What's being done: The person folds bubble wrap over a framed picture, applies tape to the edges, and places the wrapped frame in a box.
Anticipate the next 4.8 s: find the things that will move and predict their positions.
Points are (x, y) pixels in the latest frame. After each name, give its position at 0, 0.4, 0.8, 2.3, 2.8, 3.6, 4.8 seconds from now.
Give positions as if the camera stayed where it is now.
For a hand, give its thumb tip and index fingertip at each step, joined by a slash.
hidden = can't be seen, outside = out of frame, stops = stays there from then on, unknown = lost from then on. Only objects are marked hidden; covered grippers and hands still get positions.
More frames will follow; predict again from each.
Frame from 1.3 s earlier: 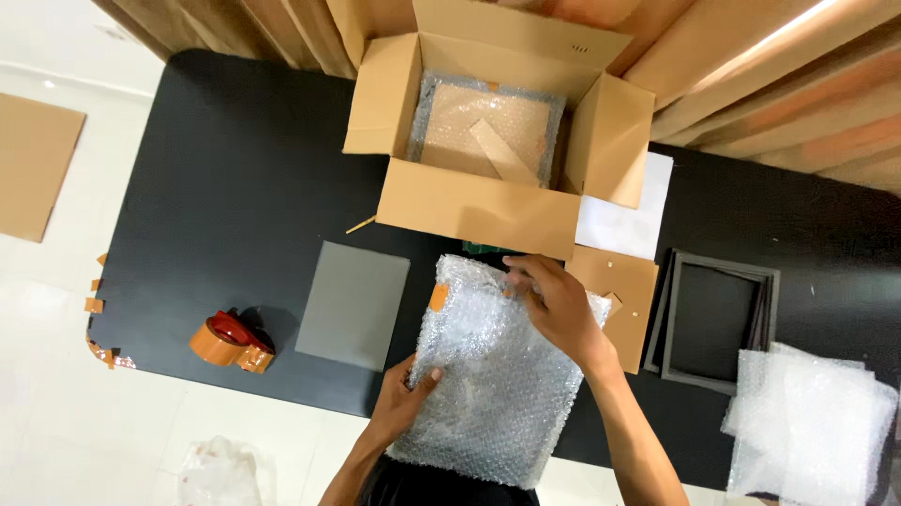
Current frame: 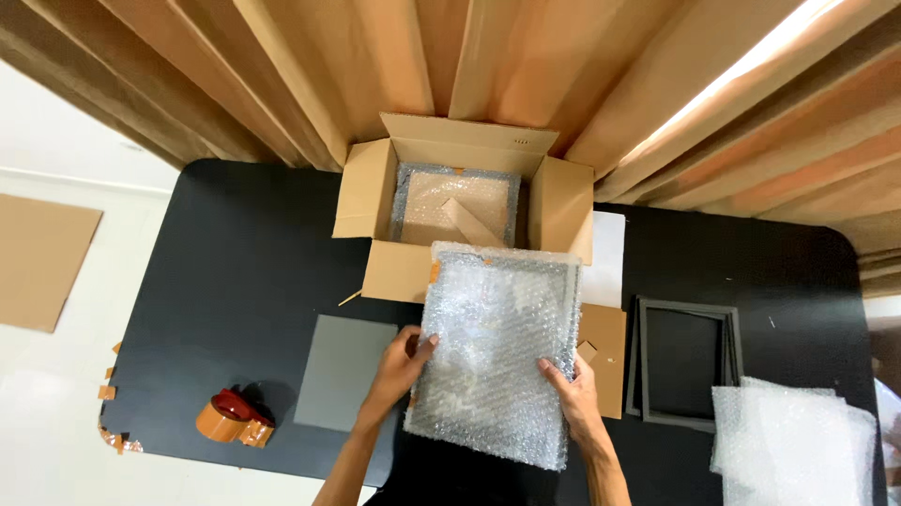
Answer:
bubble-wrapped picture frame: (496, 353) (490, 338) (455, 315) (480, 158) (468, 153) (462, 188) (457, 207)
left hand: (434, 339)/(432, 338) (503, 361)/(485, 327) (479, 365)/(462, 345) (330, 176)/(357, 176) (409, 177)/(400, 162) (406, 211)/(393, 198) (409, 236)/(399, 213)
right hand: (540, 362)/(541, 351) (515, 357)/(521, 346) (454, 405)/(477, 367) (565, 188)/(582, 176) (518, 166)/(532, 150) (508, 197)/(520, 191) (495, 218)/(504, 208)

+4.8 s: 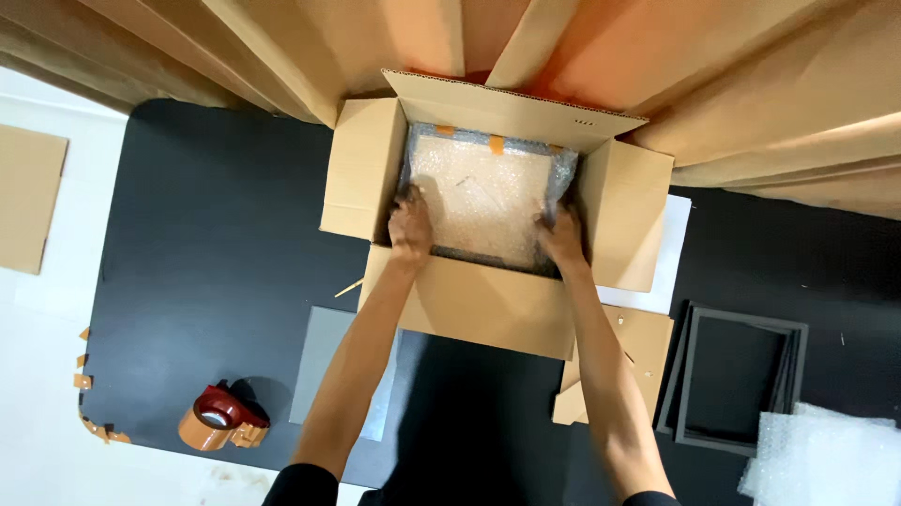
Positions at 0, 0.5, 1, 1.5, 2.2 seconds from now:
bubble-wrapped picture frame: (484, 195) (481, 197) (480, 199) (482, 200) (500, 207)
left hand: (419, 220)/(408, 190) (399, 211)/(405, 208) (415, 196)/(401, 191) (403, 201)/(409, 204) (453, 275)/(457, 256)
right hand: (535, 218)/(546, 202) (538, 215)/(547, 210) (545, 212)/(546, 206) (531, 219)/(557, 191) (543, 260)/(543, 246)

